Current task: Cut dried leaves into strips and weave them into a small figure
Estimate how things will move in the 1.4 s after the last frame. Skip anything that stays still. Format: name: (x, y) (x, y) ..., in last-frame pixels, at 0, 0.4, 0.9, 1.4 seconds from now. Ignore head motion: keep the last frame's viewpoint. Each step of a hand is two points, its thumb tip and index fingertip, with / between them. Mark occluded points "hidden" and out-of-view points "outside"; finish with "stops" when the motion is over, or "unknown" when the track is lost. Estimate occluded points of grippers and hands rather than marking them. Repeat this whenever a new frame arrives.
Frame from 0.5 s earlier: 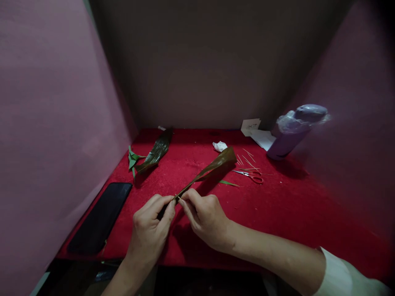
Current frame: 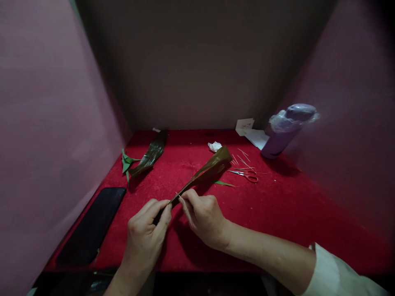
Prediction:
wooden toothpick: (179, 196) (186, 186) (194, 177) (200, 170)
right hand: (183, 199)/(183, 202) (190, 190)/(190, 193) (198, 181)/(197, 183) (204, 174)/(203, 175)

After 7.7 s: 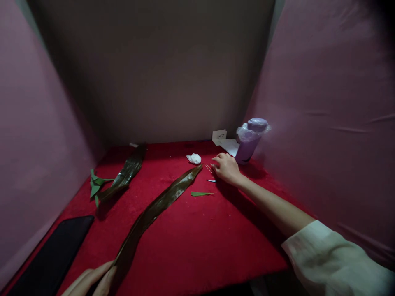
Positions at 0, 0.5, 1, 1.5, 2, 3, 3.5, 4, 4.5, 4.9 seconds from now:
long brown-green dried leaf: hidden (140, 225) (135, 229) (132, 230) (134, 228) (142, 222) (142, 224) (138, 240) (127, 247) (122, 259)
red-handled scissors: (215, 182) (215, 182) (215, 182) (215, 182) (215, 182) (215, 182) (222, 181) (193, 205) (123, 280) (126, 226)
right hand: (213, 164)/(212, 163) (188, 185)/(183, 186) (182, 187)/(179, 187) (172, 185)/(168, 187) (163, 168)/(159, 172) (221, 160)/(219, 163) (228, 183)/(223, 182) (196, 205)/(192, 197) (122, 295)/(131, 274) (131, 239)/(136, 224)

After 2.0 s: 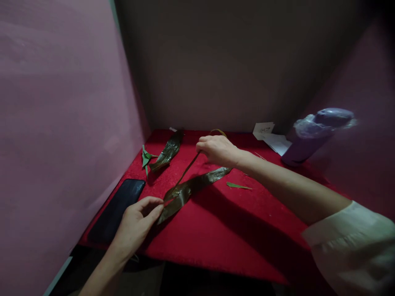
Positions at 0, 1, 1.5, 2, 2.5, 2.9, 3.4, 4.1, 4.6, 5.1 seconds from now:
long brown-green dried leaf: (178, 196) (183, 193) (184, 195) (184, 206) (177, 208) (176, 215) (176, 205) (182, 199) (185, 197) (186, 195)
red-handled scissors: (266, 177) (266, 177) (271, 174) (248, 188) (181, 230) (188, 189) (170, 227) (174, 219) (179, 218) (180, 215)
left hand: (164, 205)/(165, 205) (169, 169)/(167, 163) (170, 170)/(168, 167) (173, 175)/(166, 174) (167, 173)/(163, 172) (170, 175)/(164, 175) (165, 174)/(161, 172) (167, 169)/(165, 168) stops
right hand: (205, 150)/(200, 153) (268, 152)/(265, 155) (273, 178)/(266, 177) (239, 191)/(233, 183) (175, 241)/(179, 229) (183, 202)/(186, 192) (167, 238)/(177, 222) (172, 225)/(177, 215) (177, 222)/(180, 213) (178, 220)/(181, 211)

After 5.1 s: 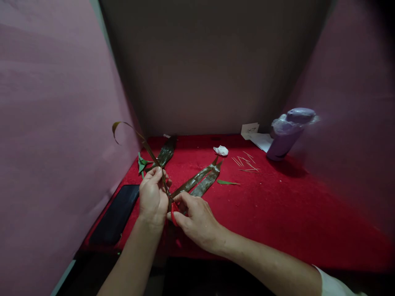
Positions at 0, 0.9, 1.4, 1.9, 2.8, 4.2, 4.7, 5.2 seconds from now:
long brown-green dried leaf: (179, 192) (180, 191) (181, 189) (183, 187) (183, 187) (174, 217) (176, 220) (177, 222)
red-handled scissors: (172, 207) (173, 206) (174, 204) (175, 202) (176, 202) (177, 202) (178, 201) (180, 200)
left hand: (163, 170)/(161, 169) (165, 171)/(162, 171) (168, 171)/(164, 170) (171, 172)/(167, 171) (170, 172)/(167, 173) (173, 177)/(171, 179) (175, 177)/(174, 180) (178, 179)/(176, 182)
right hand: (173, 214)/(175, 207) (173, 211)/(174, 206) (172, 210)/(174, 204) (175, 207)/(176, 200) (176, 207)/(176, 202) (175, 207)/(177, 201) (175, 206)/(177, 200) (177, 203)/(179, 199)

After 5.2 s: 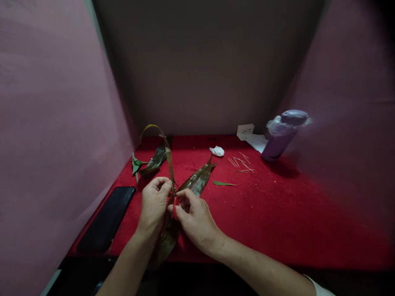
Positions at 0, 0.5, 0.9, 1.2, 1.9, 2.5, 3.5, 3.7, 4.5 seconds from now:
long brown-green dried leaf: (170, 226) (174, 226) (176, 225) (176, 226) (175, 226) (177, 226) stops
red-handled scissors: (175, 202) (176, 200) (178, 196) (179, 195) (178, 199) stops
left hand: (173, 181)/(170, 184) (174, 182)/(172, 185) (176, 184)/(174, 186) (177, 186)/(175, 187) (174, 174)/(172, 174) (177, 177)/(174, 178) (175, 171)/(172, 171) (178, 167)/(173, 166) (176, 168)/(177, 170)
right hand: (171, 206)/(173, 201) (173, 202)/(175, 198) (175, 198)/(175, 195) (176, 197)/(176, 194) (173, 202)/(175, 197) (173, 203)/(175, 198) (176, 203)/(177, 198) stops

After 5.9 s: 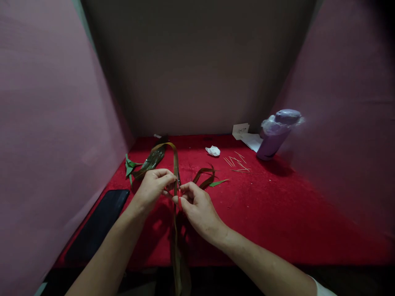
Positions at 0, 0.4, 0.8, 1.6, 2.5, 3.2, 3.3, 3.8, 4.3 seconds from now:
left hand: (176, 177)/(176, 183) (180, 178)/(178, 185) (176, 169)/(174, 171) (176, 174)/(174, 175) (178, 174)/(174, 177) (180, 174)/(174, 180) (180, 175)/(175, 181) (178, 162)/(175, 167) (176, 164)/(173, 170)

